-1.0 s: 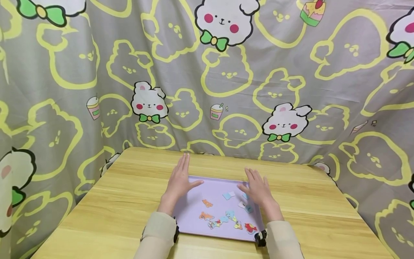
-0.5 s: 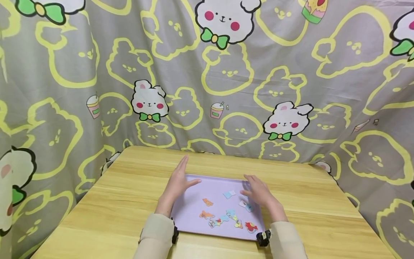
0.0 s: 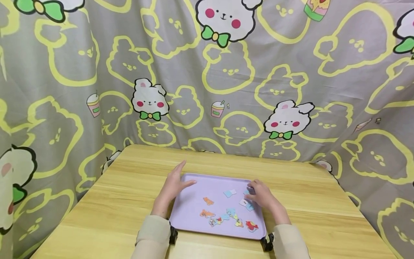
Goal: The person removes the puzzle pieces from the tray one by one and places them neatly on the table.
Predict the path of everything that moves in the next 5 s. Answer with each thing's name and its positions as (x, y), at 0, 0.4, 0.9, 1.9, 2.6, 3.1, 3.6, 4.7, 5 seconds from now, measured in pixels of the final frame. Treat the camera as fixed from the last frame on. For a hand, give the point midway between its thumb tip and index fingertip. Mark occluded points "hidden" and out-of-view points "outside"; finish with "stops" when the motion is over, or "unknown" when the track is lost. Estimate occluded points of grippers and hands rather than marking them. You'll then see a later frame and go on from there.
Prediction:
small light blue puzzle piece: (248, 191) (248, 191) (248, 191) (246, 192) (249, 191) (249, 191) (254, 191) (265, 192) (265, 192)
left hand: (190, 172) (187, 175) (184, 181) (182, 187) stops
right hand: (247, 192) (248, 193) (248, 194) (248, 195) (249, 192) (250, 193) (255, 192) (266, 194) (266, 194)

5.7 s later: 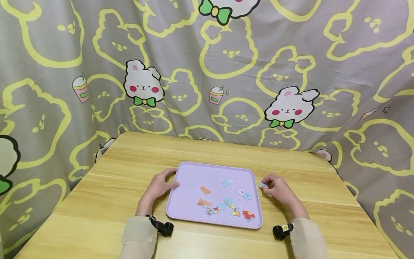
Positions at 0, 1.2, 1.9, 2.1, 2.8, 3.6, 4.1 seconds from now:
right hand: (264, 187) (265, 188) (259, 186) (258, 188) (251, 193) (246, 194) (243, 195)

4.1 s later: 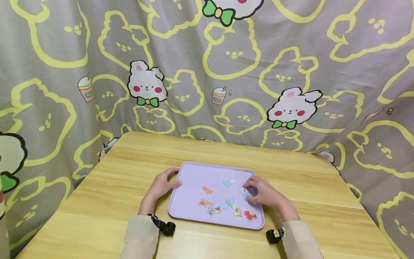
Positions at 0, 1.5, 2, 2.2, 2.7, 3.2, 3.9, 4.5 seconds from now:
white and blue puzzle piece with a dark mark: (245, 193) (246, 189) (251, 189) (254, 189) (260, 189) (266, 189) (273, 189) (277, 189)
right hand: (245, 196) (246, 190) (252, 190) (254, 190) (261, 190) (266, 191) (274, 192) (279, 192)

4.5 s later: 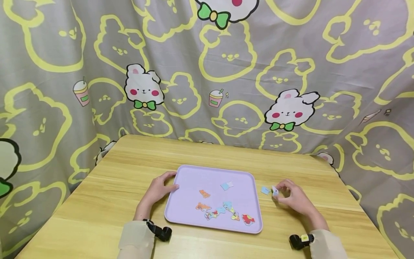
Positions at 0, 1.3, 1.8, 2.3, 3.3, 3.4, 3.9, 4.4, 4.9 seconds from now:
right hand: (277, 195) (278, 194) (277, 194) (277, 193) (262, 190) (260, 189) (249, 189) (240, 189) (237, 191)

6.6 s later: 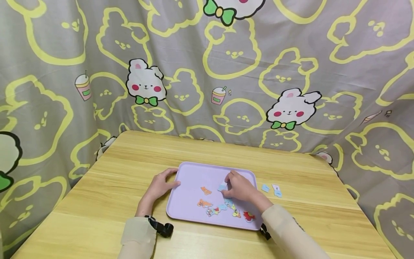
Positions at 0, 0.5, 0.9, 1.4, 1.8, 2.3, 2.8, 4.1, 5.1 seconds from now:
light blue and pale lilac puzzle piece: (223, 187) (225, 185) (227, 183) (229, 183) (233, 183) (238, 184) (246, 185) (265, 187) (279, 191)
right hand: (224, 189) (226, 188) (228, 186) (231, 185) (234, 186) (240, 186) (247, 188) (266, 190) (282, 193)

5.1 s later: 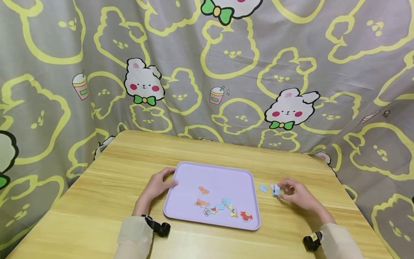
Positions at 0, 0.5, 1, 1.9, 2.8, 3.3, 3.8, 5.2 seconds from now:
right hand: (279, 193) (285, 194) (288, 194) (287, 194) (286, 193) (272, 195) (253, 202) (235, 215)

